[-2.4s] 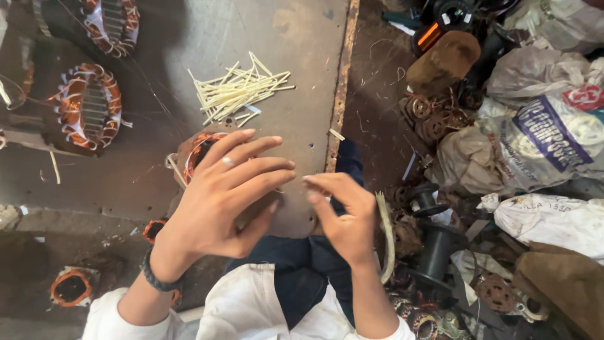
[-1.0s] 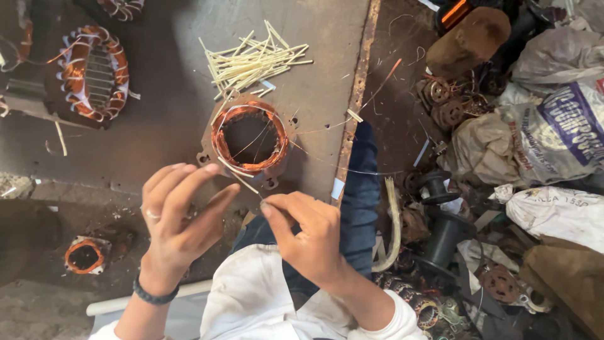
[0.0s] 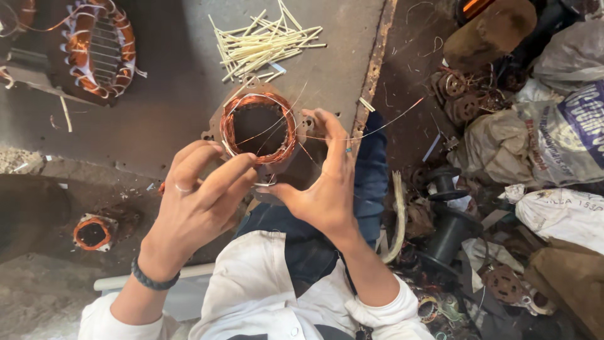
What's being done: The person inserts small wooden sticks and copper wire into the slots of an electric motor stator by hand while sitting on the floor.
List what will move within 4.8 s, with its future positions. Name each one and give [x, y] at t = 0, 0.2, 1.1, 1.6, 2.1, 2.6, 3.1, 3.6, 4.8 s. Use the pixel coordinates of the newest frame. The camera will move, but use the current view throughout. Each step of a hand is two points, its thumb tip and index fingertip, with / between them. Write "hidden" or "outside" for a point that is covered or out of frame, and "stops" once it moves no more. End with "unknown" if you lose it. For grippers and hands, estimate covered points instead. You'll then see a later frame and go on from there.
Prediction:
small copper-wound motor stator: [259, 127] [260, 126] [261, 130] [261, 130] [261, 134] [260, 142] [250, 135] [260, 145] [247, 125]
thin cream sleeve stick: [261, 184] [265, 181] [266, 173] [276, 166] [214, 136] stops
left hand: [237, 194]/[250, 169] [245, 189]/[256, 169] [239, 175]/[238, 164] [238, 184]/[254, 169] [258, 182]/[242, 167] [220, 180]/[196, 132] [292, 157]/[300, 129] [243, 35]/[262, 91] [242, 165]/[232, 163]
right hand: [261, 184]/[320, 108] [259, 182]/[321, 109] [286, 170]/[284, 164] [298, 173]/[324, 137] [288, 175]/[325, 100] [275, 231]/[341, 138] [265, 234]/[274, 179] [243, 188]/[309, 98] [307, 46]/[306, 31]

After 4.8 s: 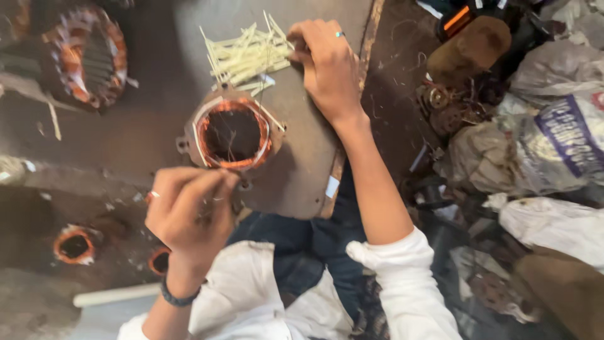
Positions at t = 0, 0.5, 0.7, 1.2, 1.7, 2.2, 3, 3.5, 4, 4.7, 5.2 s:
thin cream sleeve stick: [286, 42] [356, 76] [380, 165] [403, 218] [430, 189] [415, 199] [387, 204] [347, 210] [301, 228] [247, 181] [247, 181]
left hand: [229, 169]/[218, 168] [284, 184]/[289, 178] [305, 173]/[314, 166] [336, 206]/[349, 199] [349, 207]/[358, 198] [348, 205]/[357, 197] [353, 205]/[353, 184] [314, 204]/[310, 193] [290, 242]/[295, 207] [178, 198]/[135, 163] [265, 157]/[270, 94]
right hand: [294, 50]/[293, 35] [349, 75]/[342, 82] [373, 167]/[370, 166] [380, 217]/[388, 203] [410, 180]/[399, 185] [396, 196]/[396, 196] [365, 202]/[371, 201] [323, 207]/[333, 205] [284, 222]/[299, 213] [259, 163]/[269, 155] [298, 154]/[306, 147]

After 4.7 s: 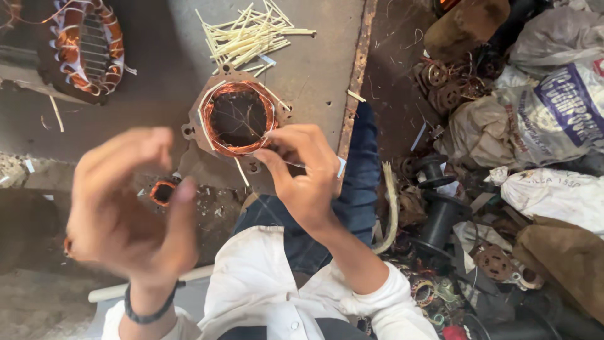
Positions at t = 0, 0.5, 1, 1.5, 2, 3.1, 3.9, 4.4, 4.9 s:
left hand: [190, 188]/[149, 153] [272, 145]/[274, 80] [67, 177]/[58, 168] [299, 186]/[297, 156] [274, 222]/[285, 202] [260, 178]/[280, 173] [255, 191]/[280, 168] [256, 193]/[282, 170] [259, 191]/[285, 171]
right hand: [265, 153]/[275, 144] [303, 142]/[310, 135] [356, 202]/[374, 191] [317, 163]/[315, 148] [331, 158]/[319, 163] [293, 173]/[297, 161] [296, 174]/[302, 172] [295, 174]/[300, 168] [298, 180]/[308, 184]

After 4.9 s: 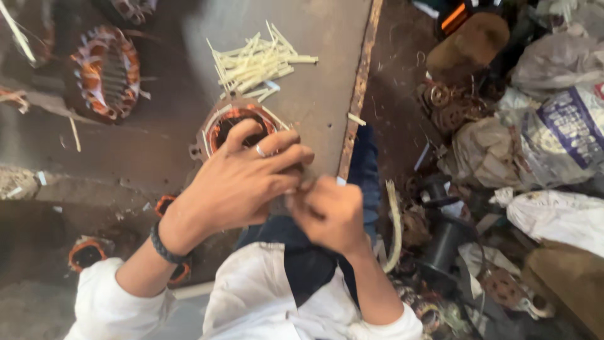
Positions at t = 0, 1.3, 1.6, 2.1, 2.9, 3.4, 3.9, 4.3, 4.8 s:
thin cream sleeve stick: hidden hidden hidden hidden hidden hidden hidden [271, 176] [259, 180]
left hand: [263, 205]/[289, 186] [280, 192]/[284, 188] [281, 191]/[286, 188] [280, 187]/[285, 185] [288, 190]/[289, 185] [288, 192]/[291, 187] [281, 200]/[303, 179] [250, 192]/[257, 180] [247, 215]/[223, 191]
right hand: [300, 195]/[310, 199] [307, 193]/[313, 182] [303, 195]/[309, 186] [308, 185]/[313, 181] [301, 188]/[307, 184] [300, 196]/[307, 197] [368, 177]/[378, 165] [293, 181]/[298, 180] [324, 152]/[315, 148]

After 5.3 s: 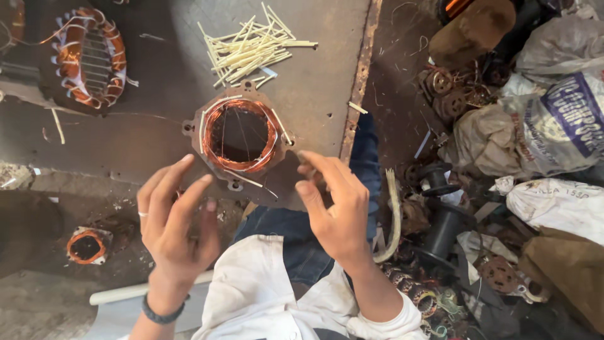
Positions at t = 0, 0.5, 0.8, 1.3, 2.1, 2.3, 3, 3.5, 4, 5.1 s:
thin cream sleeve stick: [244, 178] [249, 186] [270, 177] [261, 172] [260, 159] stops
thin cream sleeve stick: hidden hidden hidden hidden hidden [288, 43] [328, 67] [398, 208] [370, 211] [359, 199]
left hand: [209, 200]/[209, 176] [235, 194]/[237, 180] [254, 192]/[261, 173] [235, 177]/[233, 163] [232, 213]/[252, 196] [246, 216]/[267, 198] [259, 207]/[261, 207] [319, 225]/[315, 218] [316, 223]/[319, 215] [314, 210]/[312, 204]
right hand: [292, 183]/[298, 157] [280, 186]/[279, 178] [291, 183]/[288, 163] [276, 163]/[280, 157] [314, 68]/[316, 51] [297, 45]/[298, 31] [335, 80]/[331, 73] [388, 208]/[383, 200] [364, 206]/[371, 202] [358, 197]/[362, 191]

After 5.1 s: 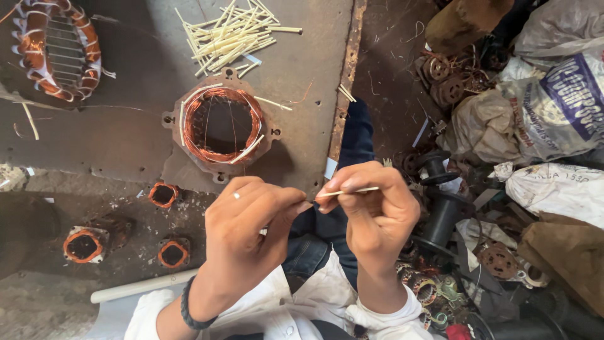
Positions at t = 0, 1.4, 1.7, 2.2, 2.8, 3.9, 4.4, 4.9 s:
thin cream sleeve stick: [348, 191] [365, 186] [365, 185] [334, 199] [310, 214] [239, 179] stops
left hand: [301, 204]/[299, 198] [304, 204]/[300, 198] [303, 204]/[300, 199] [304, 204]/[301, 197] [296, 212]/[284, 200] [254, 216]/[263, 194] [239, 199]/[261, 186] [237, 193]/[225, 179]
right hand: [347, 189]/[351, 183] [363, 184]/[365, 178] [363, 184]/[364, 178] [332, 195]/[335, 191] [309, 209]/[313, 207] [277, 193]/[274, 188] [279, 173]/[278, 167] [297, 153]/[288, 132]

